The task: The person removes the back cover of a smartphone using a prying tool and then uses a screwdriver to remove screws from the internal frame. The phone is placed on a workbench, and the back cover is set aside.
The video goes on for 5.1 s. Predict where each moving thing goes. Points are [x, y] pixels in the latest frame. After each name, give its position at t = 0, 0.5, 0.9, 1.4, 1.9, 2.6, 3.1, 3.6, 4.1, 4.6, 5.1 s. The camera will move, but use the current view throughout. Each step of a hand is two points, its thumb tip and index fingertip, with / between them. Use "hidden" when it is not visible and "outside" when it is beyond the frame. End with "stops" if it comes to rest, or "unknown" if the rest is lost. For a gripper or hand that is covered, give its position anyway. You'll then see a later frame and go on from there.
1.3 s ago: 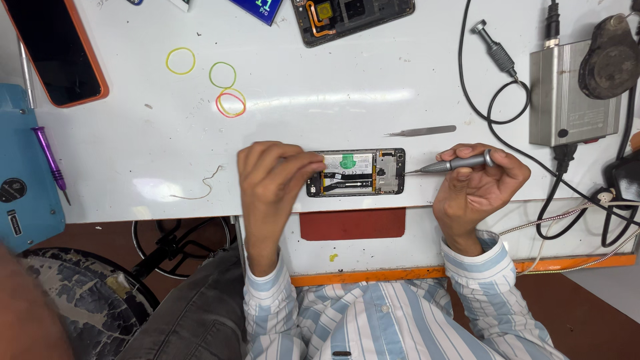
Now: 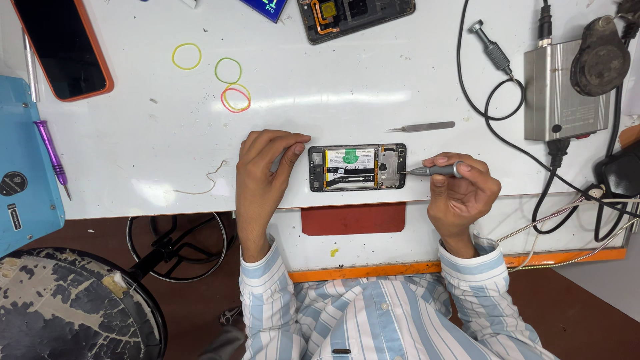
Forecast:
silver precision screwdriver: [436, 171] [421, 183] [425, 175] [425, 173] [422, 174] [421, 175] [424, 178] [418, 173] [421, 170] [425, 170] [446, 176]
left hand: [305, 146]/[306, 140] [322, 166]/[314, 140] [331, 210]/[328, 140] [331, 210]/[329, 142] [331, 210]/[329, 144] [332, 211]/[329, 147] [331, 209]/[329, 146] [332, 209]/[329, 149] [332, 209]/[330, 148] [331, 208]/[330, 147] [344, 187]/[336, 147]
right hand: [433, 175]/[463, 167] [405, 197]/[435, 191] [423, 169]/[441, 171] [425, 172]/[447, 170] [426, 180]/[438, 171] [440, 194]/[441, 174] [424, 193]/[439, 176] [420, 184]/[434, 170] [425, 166]/[433, 165] [420, 179]/[447, 165] [435, 178]/[471, 171]

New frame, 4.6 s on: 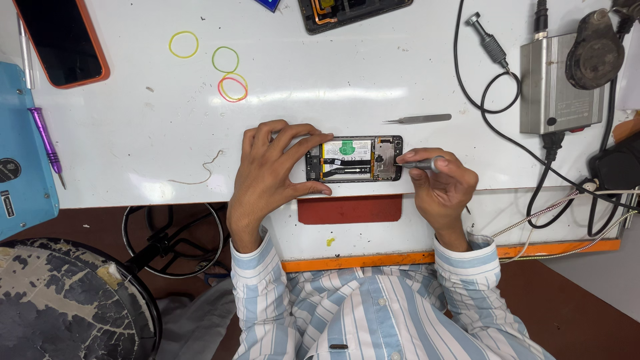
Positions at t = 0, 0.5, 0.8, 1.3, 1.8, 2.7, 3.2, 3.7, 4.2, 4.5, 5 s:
silver precision screwdriver: [421, 164] [442, 171] [441, 172] [443, 168] [443, 169] [422, 183] [417, 181] [412, 179] [417, 180] [413, 183] [410, 185]
left hand: [328, 202]/[327, 140] [340, 181]/[333, 141] [392, 186]/[386, 171] [314, 153]/[309, 141] [301, 145]/[298, 137] [311, 141]/[303, 132] [343, 188]/[323, 134] stops
right hand: [417, 173]/[443, 159] [432, 173]/[467, 165] [432, 174]/[469, 166] [437, 169]/[473, 162] [434, 171]/[470, 164] [408, 187]/[435, 181] [395, 194]/[428, 183] [406, 178]/[420, 176] [413, 174]/[428, 173] [402, 193]/[431, 184] [400, 194]/[423, 186]

